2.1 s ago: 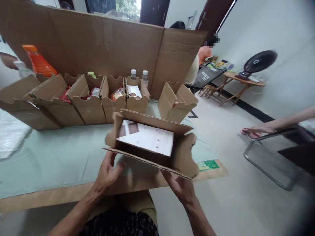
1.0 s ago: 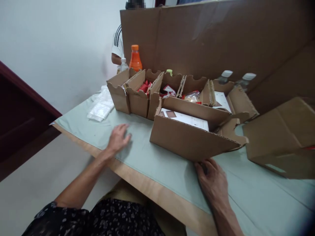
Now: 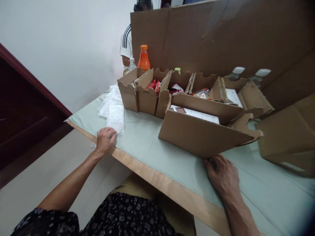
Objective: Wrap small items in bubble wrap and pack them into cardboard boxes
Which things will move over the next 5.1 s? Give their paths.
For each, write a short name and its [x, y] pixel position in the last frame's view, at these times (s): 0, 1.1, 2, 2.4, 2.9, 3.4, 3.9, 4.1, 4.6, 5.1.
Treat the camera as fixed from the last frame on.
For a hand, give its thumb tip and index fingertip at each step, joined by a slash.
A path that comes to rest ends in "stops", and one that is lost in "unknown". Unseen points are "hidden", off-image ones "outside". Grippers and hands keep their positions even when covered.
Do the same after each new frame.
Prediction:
bubble wrap sheet: [115, 120] [168, 188] [179, 191] [180, 174] [177, 170] [176, 185] [174, 188] [173, 182] [172, 172] [176, 172]
left hand: [116, 134]/[116, 134] [133, 160]/[135, 162] [150, 180]/[157, 180] [156, 162]/[155, 162] [156, 160]/[151, 158] [168, 154]/[172, 152] [144, 202]/[164, 203] [156, 193]/[166, 190] [160, 183]/[163, 163] [166, 170]/[171, 162]
right hand: [205, 159]/[204, 158] [203, 211]/[214, 190] outside/[222, 230] [207, 198]/[212, 183] [201, 174]/[205, 170] [184, 224]/[195, 199] [185, 224]/[174, 210] outside/[189, 208] [176, 196]/[168, 185] [182, 186]/[179, 177]

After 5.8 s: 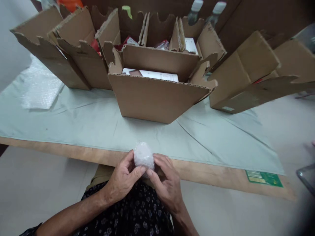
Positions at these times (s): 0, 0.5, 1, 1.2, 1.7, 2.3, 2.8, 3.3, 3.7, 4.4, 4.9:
open cardboard box with white carton: [156, 87] [156, 87] [156, 87] [156, 87] [156, 87] [156, 87] [156, 87] [155, 93] [137, 123] [145, 118] [145, 116]
bubble wrap sheet: [144, 156] [147, 174] hidden [237, 18] [184, 71] [188, 72] [195, 77] [186, 125] stops
left hand: [145, 166]/[146, 155] [143, 181]/[148, 169] [138, 151]/[142, 138] [140, 151]/[145, 146] [140, 149]/[145, 146] [141, 148]/[146, 147] [138, 147]/[142, 145] [131, 105]/[120, 84] [112, 143]/[103, 123] [116, 131]/[109, 109] [114, 134]/[107, 120]
right hand: [149, 170]/[147, 157] [152, 182]/[150, 168] [274, 105]/[278, 78] [230, 57]/[236, 43] [191, 84]/[190, 83] [189, 83]/[187, 88] [189, 86]/[182, 87] [182, 109]/[186, 91] [162, 144]/[170, 120] [162, 155]/[183, 130] [180, 156]/[185, 113]

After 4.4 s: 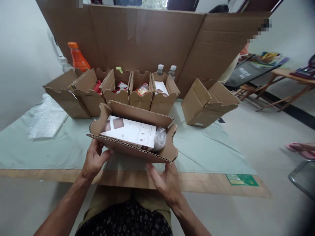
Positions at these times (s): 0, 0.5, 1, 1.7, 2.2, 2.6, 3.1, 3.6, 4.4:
open cardboard box with white carton: [134, 134] [133, 134] [190, 150] [205, 134] [197, 117] [191, 107] [192, 106] [188, 103] [190, 101]
left hand: [113, 147]/[107, 131] [111, 151]/[104, 141] [156, 147]/[154, 131] [184, 149]/[178, 129] [183, 149]/[178, 128] [181, 149]/[178, 130] [178, 150]/[181, 136] [178, 150]/[182, 137] [170, 149]/[175, 145]
right hand: [149, 163]/[161, 141] [163, 162]/[164, 130] [199, 180]/[204, 163] [200, 158]/[210, 153] [191, 137]/[200, 136] [190, 127]/[190, 129] [184, 126]/[183, 121] [181, 129]/[182, 120] [168, 106]/[164, 104]

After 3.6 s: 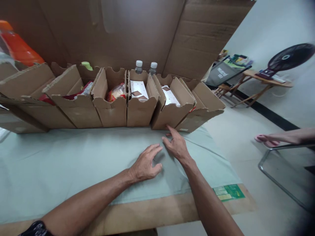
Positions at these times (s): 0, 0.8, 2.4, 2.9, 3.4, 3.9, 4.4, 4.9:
open cardboard box with white carton: [142, 100] [141, 104] [111, 125] [101, 128] stops
bubble wrap strip: hidden outside outside outside outside [83, 195] [110, 185] [110, 186]
left hand: [159, 165]/[164, 148] [149, 169]/[155, 164] [88, 149]/[85, 133] outside outside [101, 201]/[106, 190] [48, 187]/[54, 181] [70, 187]/[73, 190]
right hand: [164, 137]/[164, 125] [144, 113]/[141, 109] [132, 154]/[136, 142] [134, 152]/[137, 149] [138, 154]/[140, 150] [122, 187]/[124, 170] [139, 177]/[139, 164] [143, 175]/[142, 165]

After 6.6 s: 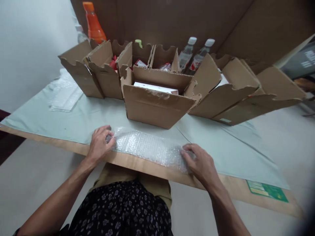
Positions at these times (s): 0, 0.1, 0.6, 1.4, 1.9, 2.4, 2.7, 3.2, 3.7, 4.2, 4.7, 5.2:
bubble wrap strip: [148, 148] [144, 150] [110, 139] [110, 123] [111, 121] [112, 129] [112, 129] [116, 134] [115, 140] [115, 136] [118, 149] [168, 131]
left hand: [111, 136]/[110, 136] [107, 131]/[106, 130] [109, 111]/[110, 101] [102, 136]/[101, 125] [104, 140]/[103, 130] [106, 143]/[109, 138] [106, 140]/[107, 133] [109, 138]/[111, 131] [108, 141]/[110, 133] [102, 145]/[103, 141] [113, 146]/[113, 136] [131, 126]/[131, 116]
right hand: [183, 151]/[183, 151] [179, 158]/[178, 153] [111, 169]/[107, 160] [125, 148]/[118, 140] [123, 141]/[116, 138] [123, 139]/[120, 134] [120, 146]/[116, 142] [122, 142]/[120, 135] [123, 145]/[120, 137] [124, 140]/[120, 135] [130, 161]/[131, 142] [181, 129]/[177, 124]

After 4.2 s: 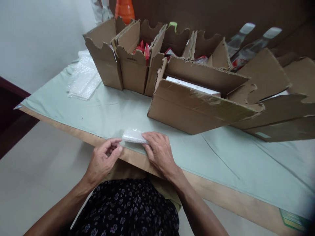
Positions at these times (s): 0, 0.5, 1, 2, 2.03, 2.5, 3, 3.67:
open cardboard box with white carton: [196, 98] [196, 98] [196, 98] [196, 98] [196, 98] [190, 103] [169, 133] [201, 90]
bubble wrap strip: [135, 136] [138, 151] [217, 150] hidden hidden hidden [213, 157] hidden
left hand: [122, 145]/[122, 140] [134, 149]/[132, 135] [159, 130]/[157, 117] [156, 128]/[158, 126] [156, 128]/[158, 126] [160, 115]/[151, 96] unknown
right hand: [144, 142]/[140, 136] [152, 168]/[155, 147] [242, 154]/[232, 144] [236, 96]/[226, 98] [243, 94]/[231, 97] [217, 128]/[220, 117] [208, 168]/[221, 147] [238, 148]/[238, 139]

